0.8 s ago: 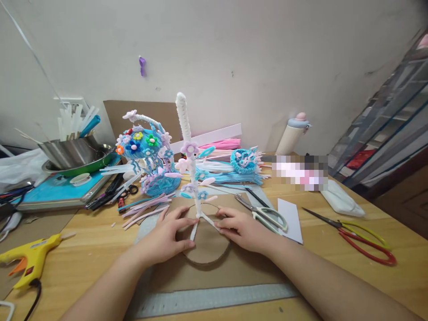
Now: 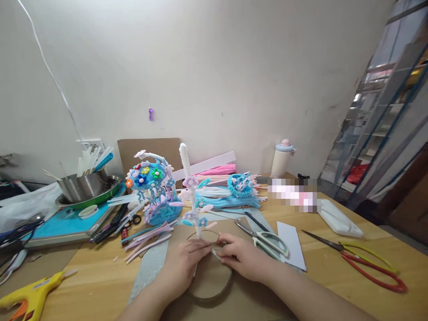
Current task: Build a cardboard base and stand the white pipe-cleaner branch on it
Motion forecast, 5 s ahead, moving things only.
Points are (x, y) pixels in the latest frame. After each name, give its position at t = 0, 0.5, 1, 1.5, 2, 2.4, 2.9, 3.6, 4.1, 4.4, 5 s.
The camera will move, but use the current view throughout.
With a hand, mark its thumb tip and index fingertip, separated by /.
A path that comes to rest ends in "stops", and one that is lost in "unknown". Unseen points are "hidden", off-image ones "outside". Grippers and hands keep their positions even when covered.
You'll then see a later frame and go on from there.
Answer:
round cardboard base: (210, 267) (209, 266) (209, 257) stops
left hand: (198, 256)/(215, 247) (201, 258)/(215, 251) (202, 252)/(214, 243) (205, 261)/(214, 240) (204, 255)/(213, 236) (206, 256)/(212, 236) unknown
right hand: (221, 260)/(216, 263) (218, 287)/(213, 242) (219, 297)/(217, 229) (218, 294)/(220, 233) (219, 295)/(221, 232) (220, 280)/(220, 227) (194, 156)/(192, 147) (188, 173)/(187, 174) (192, 176)/(191, 180) (197, 180)/(189, 183) (197, 173)/(192, 174)

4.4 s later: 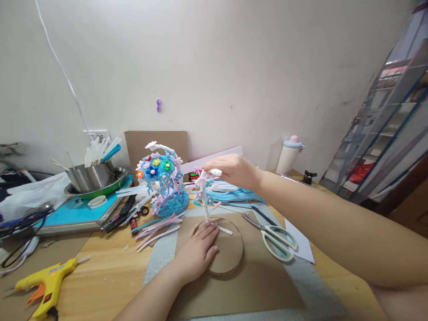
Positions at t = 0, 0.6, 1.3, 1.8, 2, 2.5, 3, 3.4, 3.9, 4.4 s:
right hand: (212, 171)/(204, 174) (212, 164)/(207, 166) (214, 165)/(207, 168) (208, 165)/(202, 167) (208, 166)/(205, 166) (212, 169)/(208, 169) (211, 169)/(207, 169) (212, 168)/(206, 169) (213, 161)/(207, 158) (239, 215)/(229, 216)

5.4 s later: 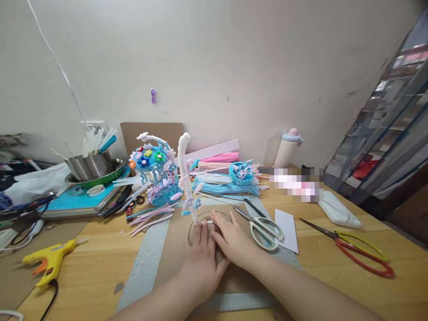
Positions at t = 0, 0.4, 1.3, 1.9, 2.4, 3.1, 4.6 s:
white pipe-cleaner branch with flowers: (186, 185) (183, 187) (189, 187) (189, 181) (202, 184) (204, 185) (229, 197)
left hand: (229, 255)/(214, 226) (229, 263)/(211, 221) (197, 224)/(200, 226) (197, 223)/(197, 228) (199, 224)/(195, 231) (197, 228)/(194, 223) unknown
right hand: (214, 233)/(210, 213) (214, 240)/(210, 215) (208, 246)/(206, 219) (206, 243)/(206, 225) (206, 244)/(206, 226) (206, 245)/(205, 227) (206, 245)/(205, 230)

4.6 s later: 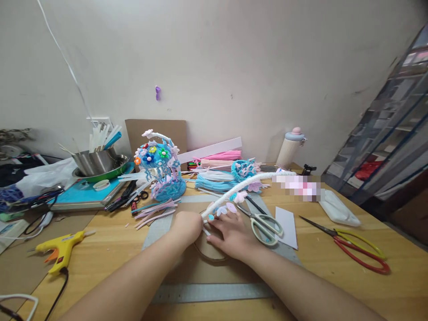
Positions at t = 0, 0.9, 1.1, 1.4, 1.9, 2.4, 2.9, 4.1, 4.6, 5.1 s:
white pipe-cleaner branch with flowers: (231, 193) (195, 176) (194, 176) (178, 177) (192, 177) (195, 178) (201, 175) (205, 176) (206, 180) (195, 179)
right hand: (208, 238)/(208, 224) (208, 238)/(202, 220) (207, 236)/(200, 223) (207, 237)/(200, 223) (210, 231)/(204, 215) (222, 212)/(216, 210) (219, 217)/(217, 218) (210, 227)/(211, 231) (216, 218)/(210, 214) (220, 209)/(214, 210)

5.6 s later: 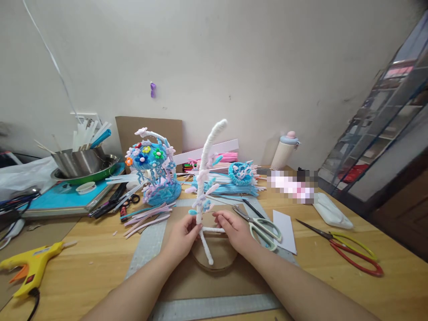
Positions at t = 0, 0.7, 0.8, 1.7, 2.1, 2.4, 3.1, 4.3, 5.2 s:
white pipe-cleaner branch with flowers: (201, 180) (196, 178) (192, 180) (175, 196) (171, 192) stops
small blue pipe-cleaner basket: (241, 174) (241, 174) (241, 174) (241, 174) (241, 174) (241, 174) (241, 174) (242, 173) (280, 187)
left hand: (203, 225)/(204, 223) (206, 225)/(202, 224) (208, 226)/(203, 226) (209, 227)/(207, 232) (208, 224)/(206, 230) stops
right hand: (220, 216)/(213, 216) (210, 235)/(204, 238) (211, 234)/(205, 236) (210, 237)/(206, 237) (210, 235)/(208, 237) (210, 236)/(207, 237) (211, 235)/(207, 237) (241, 183)/(242, 180) (287, 199)/(286, 195)

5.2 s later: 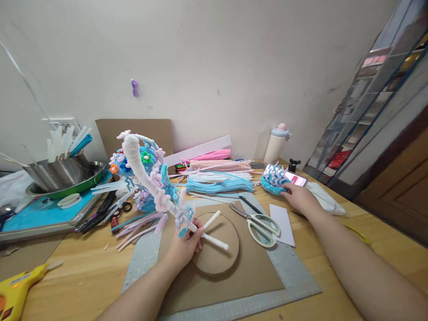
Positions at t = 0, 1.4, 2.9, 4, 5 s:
right hand: (282, 192)/(281, 188) (289, 183)/(284, 177) (288, 184)/(282, 180) (288, 186)/(283, 182) (287, 188)/(282, 183)

